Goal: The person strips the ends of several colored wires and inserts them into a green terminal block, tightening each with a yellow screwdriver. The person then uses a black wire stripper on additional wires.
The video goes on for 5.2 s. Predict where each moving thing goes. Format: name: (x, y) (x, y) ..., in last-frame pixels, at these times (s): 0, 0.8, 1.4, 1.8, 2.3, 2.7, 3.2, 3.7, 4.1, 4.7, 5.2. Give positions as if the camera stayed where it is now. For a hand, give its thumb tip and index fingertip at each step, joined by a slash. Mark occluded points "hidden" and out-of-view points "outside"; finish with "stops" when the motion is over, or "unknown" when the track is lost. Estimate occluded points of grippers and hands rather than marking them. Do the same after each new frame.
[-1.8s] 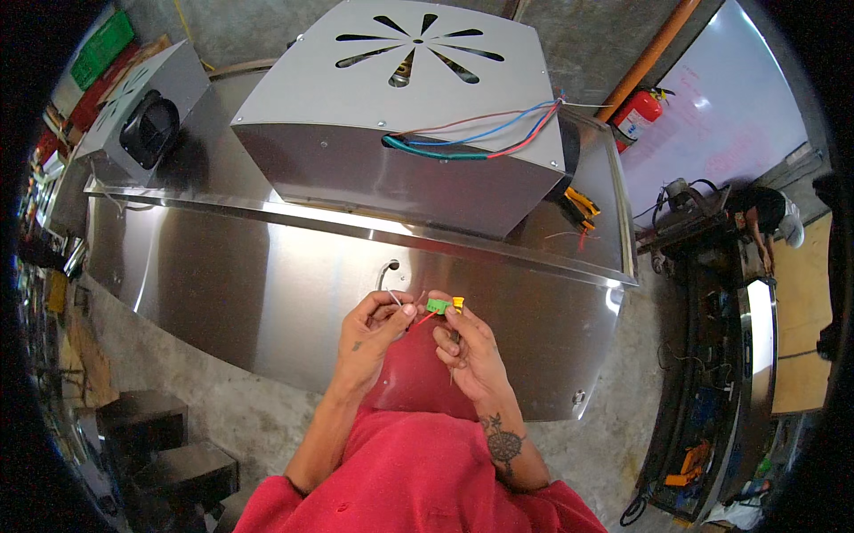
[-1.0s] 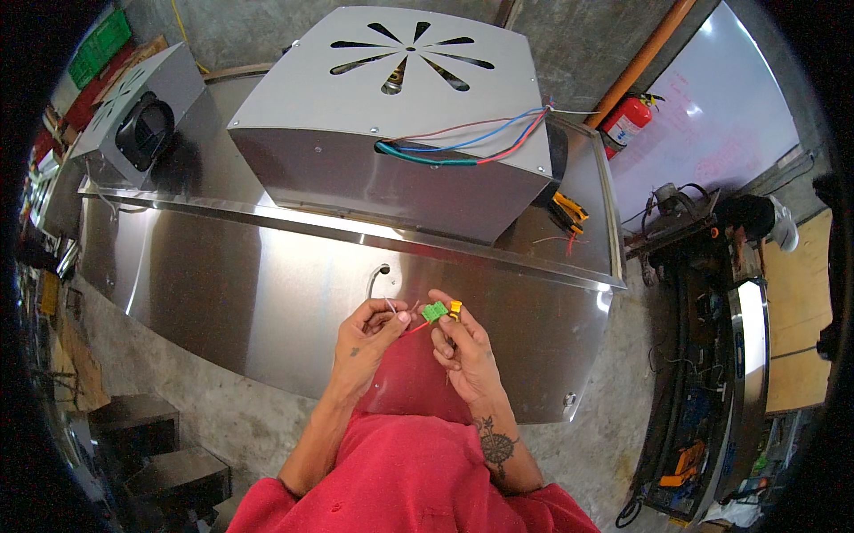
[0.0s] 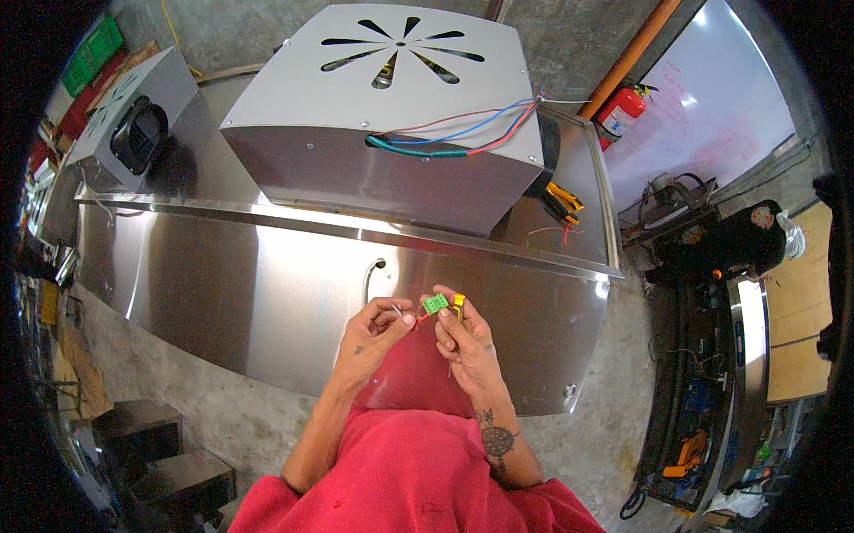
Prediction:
green terminal block: (435, 304) (431, 304) (424, 308) (428, 313) (430, 313) (431, 315) (430, 313) (430, 314) (434, 318) stops
yellow and black screwdriver: (458, 310) (454, 311) (475, 307) (490, 298) (476, 304) (465, 301) (472, 305) (463, 311) (456, 310) (468, 301) (471, 305)
cable with colored wire ends: (403, 317) (405, 319) (395, 319) (398, 324) (398, 324) (399, 325) (404, 329) (404, 332) (409, 334) stops
left hand: (411, 320)/(409, 306) (421, 322)/(418, 318) (415, 322)/(409, 314) (417, 328)/(410, 319) (415, 328)/(412, 321) (416, 326)/(412, 318) (427, 331)/(417, 319) (424, 331)/(420, 320) (431, 339)/(426, 327) stops
right hand: (444, 313)/(438, 291) (439, 311)/(434, 291) (482, 298)/(468, 284) (491, 306)/(525, 270) (469, 311)/(503, 278) (446, 313)/(481, 280) (454, 312)/(492, 283) (448, 318)/(472, 287) (454, 312)/(471, 283) (453, 314)/(478, 272) (460, 311)/(481, 281)

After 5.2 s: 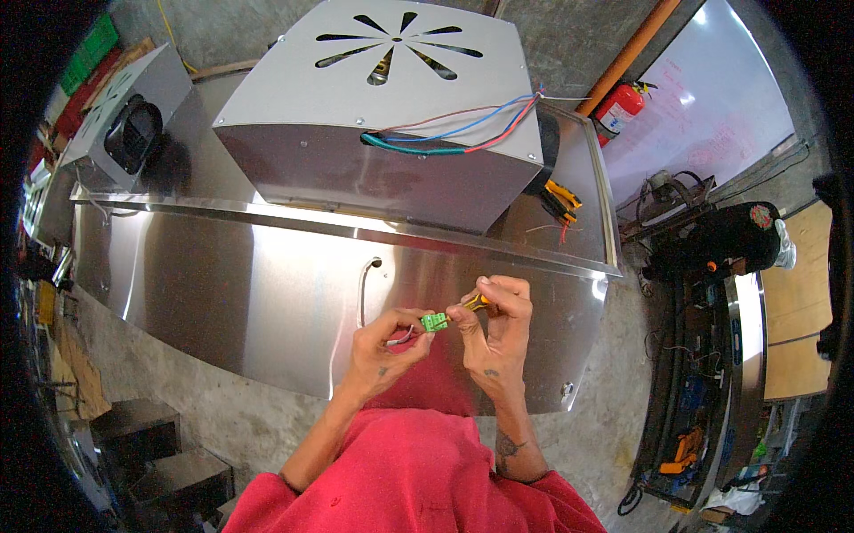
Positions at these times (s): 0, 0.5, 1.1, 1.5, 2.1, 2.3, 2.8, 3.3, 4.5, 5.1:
green terminal block: (434, 322) (435, 324) (432, 324) (432, 313) (474, 297) (458, 309) (426, 337) (432, 338) (427, 330) (427, 329)
yellow and black screwdriver: (468, 305) (459, 300) (456, 301) (515, 300) (496, 299) (473, 317) (452, 322) stops
cable with colored wire ends: (406, 336) (407, 337) (406, 336) (403, 328) (409, 321) (408, 316) (402, 303) (408, 310) (409, 300) (416, 306)
left hand: (427, 335)/(422, 325) (429, 338)/(425, 329) (428, 339)/(423, 329) (426, 331)/(420, 322) (418, 329)/(415, 321) (417, 321)/(414, 313) (410, 312)/(406, 297) (415, 319)/(406, 302) (408, 308)/(410, 302) (418, 316)/(413, 310)
right hand: (457, 311)/(479, 281) (449, 313)/(471, 272) (449, 315)/(468, 279) (499, 297)/(506, 266) (484, 296)/(481, 286) (472, 304)/(461, 300) (430, 311)/(425, 309) (431, 315)/(431, 317) (428, 308)/(424, 303) (426, 308)/(426, 305)

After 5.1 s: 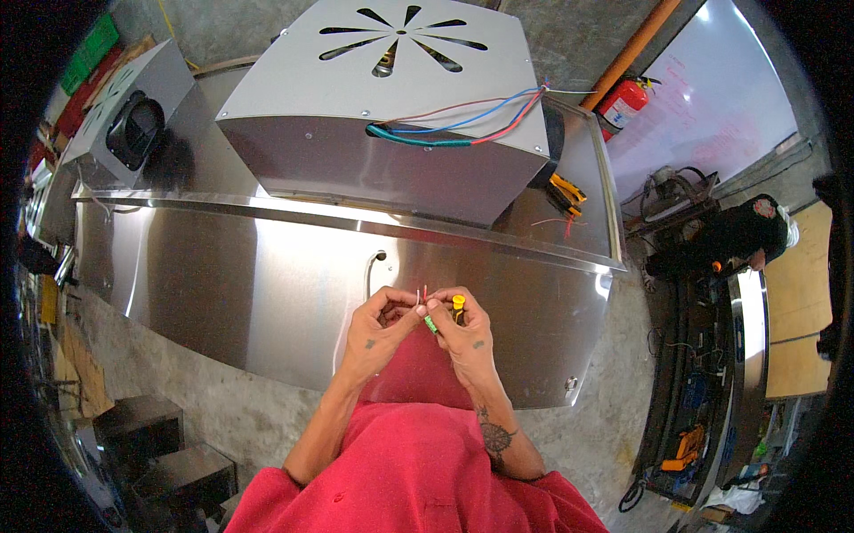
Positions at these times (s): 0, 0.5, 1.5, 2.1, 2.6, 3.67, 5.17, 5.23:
green terminal block: (431, 324) (433, 326) (445, 302) (442, 303) (444, 303) (446, 338) hidden (436, 344)
cable with colored wire ends: (420, 300) (399, 291) (405, 305) (407, 307) (407, 308) (399, 305) stops
left hand: (422, 310)/(418, 304) (403, 298)/(397, 290) (420, 310)/(420, 306) (426, 313)/(424, 310) (424, 316)/(422, 311) (418, 311)/(414, 308) (409, 319)/(408, 313) (409, 319)/(409, 312)
right hand: (430, 303)/(431, 299) (432, 306)/(429, 303) (459, 285)/(454, 292) (456, 287)/(449, 295) (457, 289)/(450, 296) (430, 313)/(425, 314) (421, 321)/(418, 325) (424, 319)/(418, 329)

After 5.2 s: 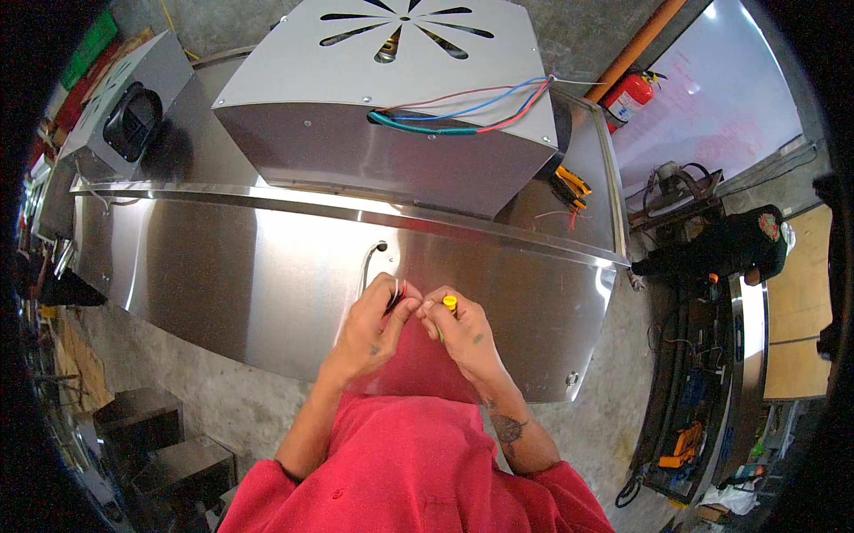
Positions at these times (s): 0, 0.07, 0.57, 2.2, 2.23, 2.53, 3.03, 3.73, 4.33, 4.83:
green terminal block: hidden (440, 330) (446, 327) (449, 327) (447, 327) (442, 320) (446, 307) (443, 322) (449, 309) (450, 308)
left hand: (413, 303)/(412, 297) (413, 304)/(412, 297) (411, 288)/(409, 292) (406, 289)/(403, 290) (405, 290)/(403, 291) (411, 286)/(409, 287) stops
right hand: (425, 306)/(422, 310) (428, 304)/(421, 314) (433, 299)/(436, 280) (435, 294)/(443, 278) (433, 297)/(440, 280) (428, 292)/(433, 284) (425, 287)/(429, 282) (427, 292)/(438, 275) (426, 286)/(428, 274) (428, 283)/(428, 275)

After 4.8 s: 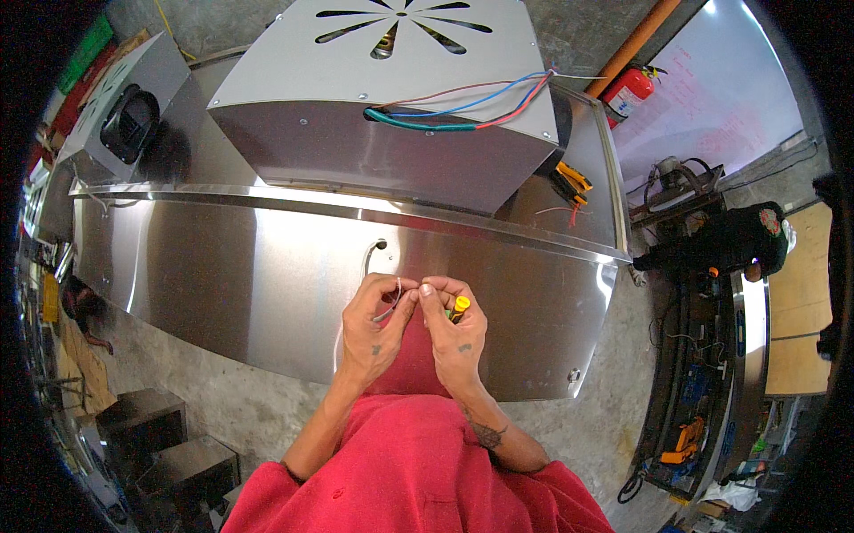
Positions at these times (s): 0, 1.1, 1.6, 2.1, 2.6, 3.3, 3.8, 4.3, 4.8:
green terminal block: (448, 314) (450, 323) (446, 314) (449, 315) (452, 317) (449, 311) (440, 286) stops
yellow and black screwdriver: (459, 309) (451, 313) (457, 308) (457, 301) (456, 306) (454, 306) (461, 286) stops
right hand: (426, 290)/(426, 282) (430, 296)/(433, 278) (422, 293)/(426, 283) (426, 290)/(425, 281) (427, 299)/(428, 285) (426, 294)/(433, 284) (446, 284)/(437, 275) (446, 285)/(437, 273) (437, 287)/(436, 274)

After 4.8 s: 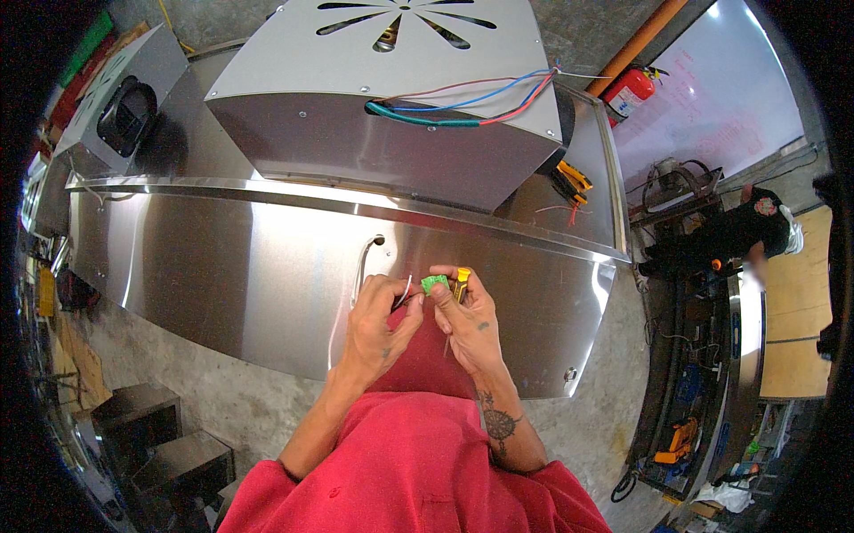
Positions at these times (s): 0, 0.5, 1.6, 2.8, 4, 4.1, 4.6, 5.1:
yellow and black screwdriver: (460, 286) (458, 288) (461, 283) (483, 279) (468, 281) (461, 286) stops
right hand: (435, 284)/(434, 270) (436, 285)/(434, 263) (446, 284)/(442, 260) (480, 284)/(510, 251) (452, 293)/(478, 263) (450, 297)/(474, 266) (453, 295)/(482, 260) (445, 300)/(471, 264)

